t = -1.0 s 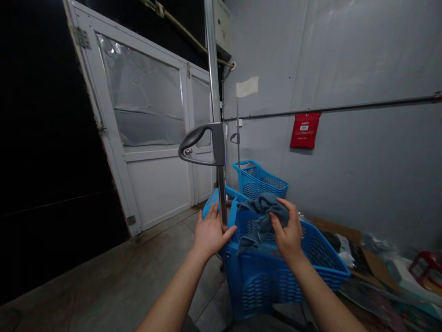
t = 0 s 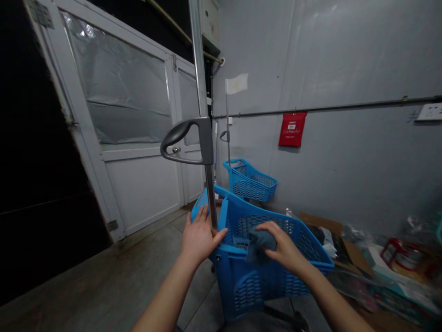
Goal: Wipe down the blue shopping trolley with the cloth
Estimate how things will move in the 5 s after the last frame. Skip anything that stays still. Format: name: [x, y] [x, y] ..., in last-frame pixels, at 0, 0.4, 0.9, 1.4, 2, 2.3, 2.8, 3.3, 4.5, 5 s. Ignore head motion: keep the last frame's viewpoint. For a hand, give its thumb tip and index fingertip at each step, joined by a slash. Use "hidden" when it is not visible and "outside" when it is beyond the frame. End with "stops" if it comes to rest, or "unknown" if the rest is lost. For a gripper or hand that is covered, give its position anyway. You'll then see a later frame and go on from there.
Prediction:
blue shopping trolley: [262, 256] [263, 250] [264, 248] [266, 247] [260, 247] [261, 244] [255, 246] [262, 239] [244, 242] [244, 243]
grey-blue cloth: [258, 245] [242, 249] [293, 255] [235, 245] [313, 255] [271, 248] [282, 260] [296, 265] [250, 297] [284, 275]
left hand: [225, 229]/[214, 208] [225, 228]/[216, 206] [224, 224]/[214, 203] [230, 226]/[219, 203] [223, 221]/[213, 199] [224, 218]/[216, 197] [213, 215]/[208, 195] [243, 227]/[235, 206] [229, 244]/[229, 224] [231, 244]/[233, 224]
right hand: [268, 250]/[258, 232] [243, 249]/[241, 230] [289, 256]/[283, 245] [234, 241]/[231, 231] [312, 251]/[307, 245] [270, 246]/[268, 236] [284, 263]/[278, 248] [298, 270]/[294, 256] [262, 311]/[245, 293] [297, 290]/[280, 276]

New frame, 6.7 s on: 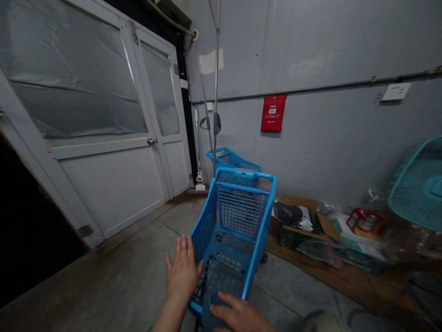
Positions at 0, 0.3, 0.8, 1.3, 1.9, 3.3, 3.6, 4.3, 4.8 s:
blue shopping trolley: [231, 240] [230, 243] [227, 241] [225, 247] [230, 249] [230, 247] [231, 244] [229, 241] [229, 241]
grey-blue cloth: [215, 309] [251, 248] [249, 239] [257, 244] [293, 212] [273, 237] [305, 193] [291, 212] [265, 231]
left hand: [196, 259]/[190, 239] [195, 263]/[192, 239] [191, 252]/[183, 231] [189, 258]/[185, 230] [191, 245]/[187, 224] [204, 268]/[196, 247] [207, 266]/[199, 246] [208, 265]/[200, 244] [212, 267]/[203, 247]
right hand: outside/[211, 318] [263, 256]/[254, 250] [252, 246]/[243, 235] [267, 249]/[254, 239] [295, 213]/[290, 202] [276, 241]/[266, 228] [304, 187]/[302, 173] [290, 223]/[285, 208] [262, 235]/[259, 225]

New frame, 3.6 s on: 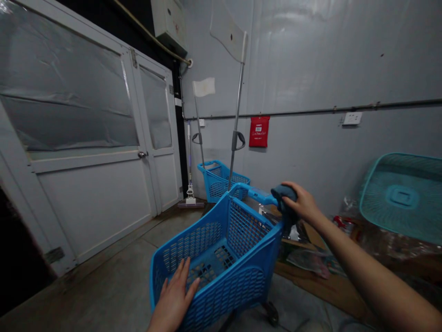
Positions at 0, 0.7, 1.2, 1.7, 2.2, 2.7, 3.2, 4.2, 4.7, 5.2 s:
grey-blue cloth: [285, 201] [274, 220] [252, 239] [265, 216] [221, 263] [275, 209] [272, 207] [274, 210] [243, 253] [269, 213]
left hand: [197, 279]/[188, 259] [198, 277]/[190, 257] [201, 280]/[193, 260] [206, 274]/[198, 256] [202, 279]/[195, 260] [204, 285]/[197, 265] [204, 285]/[196, 265] [204, 284]/[196, 266] [203, 282]/[193, 263] [214, 288]/[204, 265]
right hand: [284, 196]/[282, 184] [274, 229]/[269, 216] [250, 243]/[247, 234] [264, 216]/[263, 212] [221, 272]/[219, 259] [270, 203]/[269, 197] [266, 202]/[267, 197] [271, 209]/[270, 204] [243, 254]/[239, 243] [268, 213]/[266, 207]

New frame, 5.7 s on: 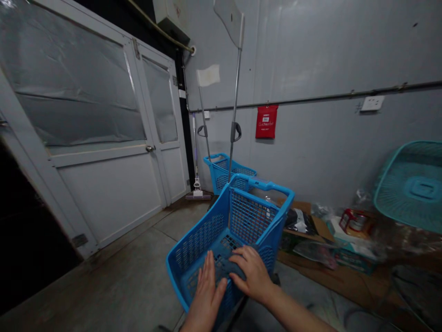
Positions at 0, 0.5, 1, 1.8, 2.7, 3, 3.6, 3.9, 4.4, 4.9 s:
blue shopping trolley: [229, 243] [238, 240] [244, 242] [220, 232] [207, 236] [208, 236] [222, 239] [220, 234] stops
grey-blue cloth: [233, 269] [272, 219] [262, 273] [244, 232] [252, 243] [256, 236] [209, 235] [216, 234] [183, 235] [256, 236]
left hand: [223, 279]/[214, 254] [251, 303]/[240, 260] [221, 281]/[225, 253] [237, 301]/[232, 257] [182, 242]/[185, 221] [179, 235]/[179, 226] [202, 239]/[204, 228] [156, 221]/[155, 201] [174, 230]/[173, 209] [173, 235]/[175, 217]
right hand: [231, 278]/[228, 262] [270, 220]/[268, 213] [256, 277]/[255, 262] [246, 237]/[240, 230] [253, 242]/[250, 237] [258, 234]/[256, 230] [213, 241]/[212, 226] [216, 242]/[217, 224] [182, 244]/[184, 223] [253, 239]/[252, 228]

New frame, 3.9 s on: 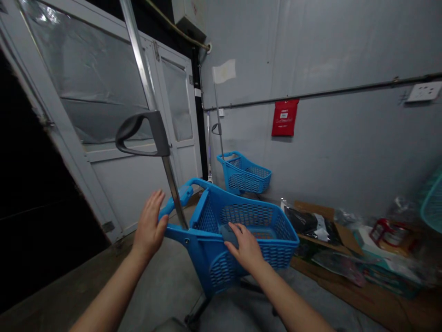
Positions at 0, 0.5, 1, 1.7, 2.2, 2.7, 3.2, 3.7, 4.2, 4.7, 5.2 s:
blue shopping trolley: [233, 236] [238, 237] [234, 236] [245, 232] [247, 231] [252, 234] [246, 230] [248, 233] [247, 236] [245, 227] [250, 233]
grey-blue cloth: [229, 235] [197, 233] [272, 241] [227, 231] [279, 229] [252, 238] [241, 231] [236, 180] [259, 216] [261, 220] [288, 188]
left hand: [172, 218]/[171, 198] [188, 228]/[187, 206] [187, 232]/[189, 214] [209, 241]/[207, 218] [230, 266]/[225, 225] [263, 275]/[237, 223] [216, 230]/[205, 200] [226, 236]/[220, 204] [236, 240]/[239, 222] [223, 203]/[221, 202] [228, 213]/[223, 216]
right hand: [229, 243]/[231, 224] [195, 242]/[198, 221] [268, 244]/[268, 232] [226, 237]/[227, 224] [276, 224]/[275, 221] [257, 224]/[252, 218] [239, 226]/[246, 209] [235, 176]/[246, 160] [257, 224]/[242, 221] [260, 230]/[251, 217] [297, 200]/[281, 192]

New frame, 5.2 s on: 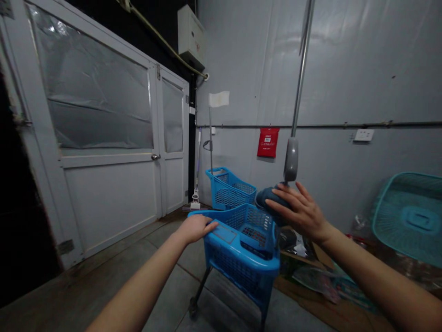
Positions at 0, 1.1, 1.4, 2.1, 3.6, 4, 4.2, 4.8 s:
blue shopping trolley: [238, 245] [251, 243] [250, 245] [258, 239] [223, 259] [220, 259] [224, 258] [234, 255]
grey-blue cloth: [271, 201] [308, 232] [279, 240] [296, 234] [283, 235] [253, 246] [254, 246] [246, 269]
left hand: [218, 225]/[213, 229] [233, 234]/[232, 232] [233, 232]/[233, 231] [261, 260]/[250, 230] [189, 260]/[188, 239] [197, 270]/[196, 249] [202, 281]/[203, 256] outside/[233, 289]
right hand: [279, 212]/[266, 205] [313, 235]/[303, 220] [273, 247]/[274, 232] [297, 234]/[298, 227] [285, 240]/[280, 230] [255, 260]/[251, 243] [257, 252]/[252, 239] [242, 270]/[241, 262]

